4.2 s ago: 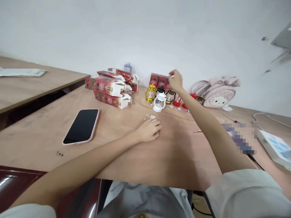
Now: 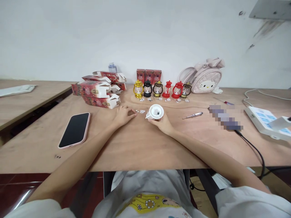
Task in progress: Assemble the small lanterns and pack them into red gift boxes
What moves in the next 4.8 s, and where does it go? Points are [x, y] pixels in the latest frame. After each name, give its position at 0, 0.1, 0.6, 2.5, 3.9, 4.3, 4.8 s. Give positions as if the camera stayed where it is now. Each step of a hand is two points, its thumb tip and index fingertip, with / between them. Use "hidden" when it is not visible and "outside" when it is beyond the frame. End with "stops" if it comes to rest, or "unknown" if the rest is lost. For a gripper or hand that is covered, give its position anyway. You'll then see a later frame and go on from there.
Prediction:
small white lantern: [156, 113] [155, 113] [152, 117] [148, 121] stops

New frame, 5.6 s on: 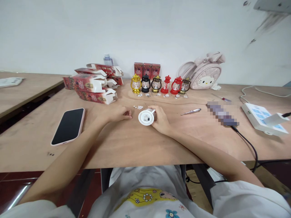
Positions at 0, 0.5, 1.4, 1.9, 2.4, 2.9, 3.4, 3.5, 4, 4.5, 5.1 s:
small white lantern: [146, 117] [146, 117] [146, 117] [146, 117] [146, 116] [148, 115] [149, 113] stops
left hand: [130, 118]/[128, 118] [132, 119]/[131, 117] [130, 119]/[129, 118] [131, 119]/[128, 119] [134, 105]/[132, 107] [146, 117]/[145, 116] [139, 108]/[138, 108] [136, 106]/[134, 107] [136, 107]/[136, 106] [136, 108]/[135, 109] [147, 112]/[146, 111]

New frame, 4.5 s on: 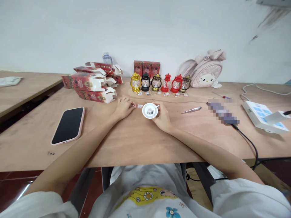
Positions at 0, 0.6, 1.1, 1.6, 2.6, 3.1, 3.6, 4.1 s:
small white lantern: [150, 111] [150, 111] [150, 111] [150, 111] [150, 111] [150, 111] [154, 107] [155, 105]
left hand: [136, 107]/[135, 107] [147, 111]/[146, 110] [143, 107]/[146, 105] [133, 105]/[134, 103] [146, 112]/[147, 111] [145, 116]/[149, 113] [147, 117]/[153, 106] [140, 111]/[142, 109]

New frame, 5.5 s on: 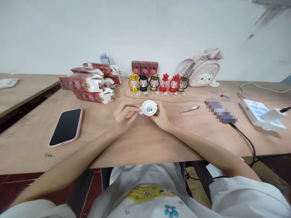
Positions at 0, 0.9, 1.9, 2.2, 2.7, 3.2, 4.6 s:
small white lantern: [149, 108] [149, 110] [147, 111] [147, 112] [147, 112] [147, 112] [147, 118]
left hand: [138, 109]/[139, 109] [143, 116]/[148, 112] [147, 114]/[145, 113] [145, 111]/[144, 111] [146, 112]/[144, 112] [146, 112]/[144, 112] [149, 121]/[149, 113]
right hand: [147, 115]/[151, 104] [148, 115]/[150, 105] [146, 116]/[148, 106] [146, 116]/[148, 107] [146, 117]/[148, 107] [146, 117]/[148, 107] [148, 116]/[147, 110]

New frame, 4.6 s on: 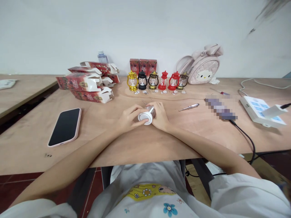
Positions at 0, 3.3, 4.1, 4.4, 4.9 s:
small white lantern: [146, 117] [150, 109] stops
left hand: [148, 120]/[148, 112] [129, 110]/[126, 111] [132, 111]/[130, 112] [133, 113]/[127, 113] [132, 113]/[130, 114]
right hand: [147, 115]/[146, 109] [149, 112]/[152, 104] unknown

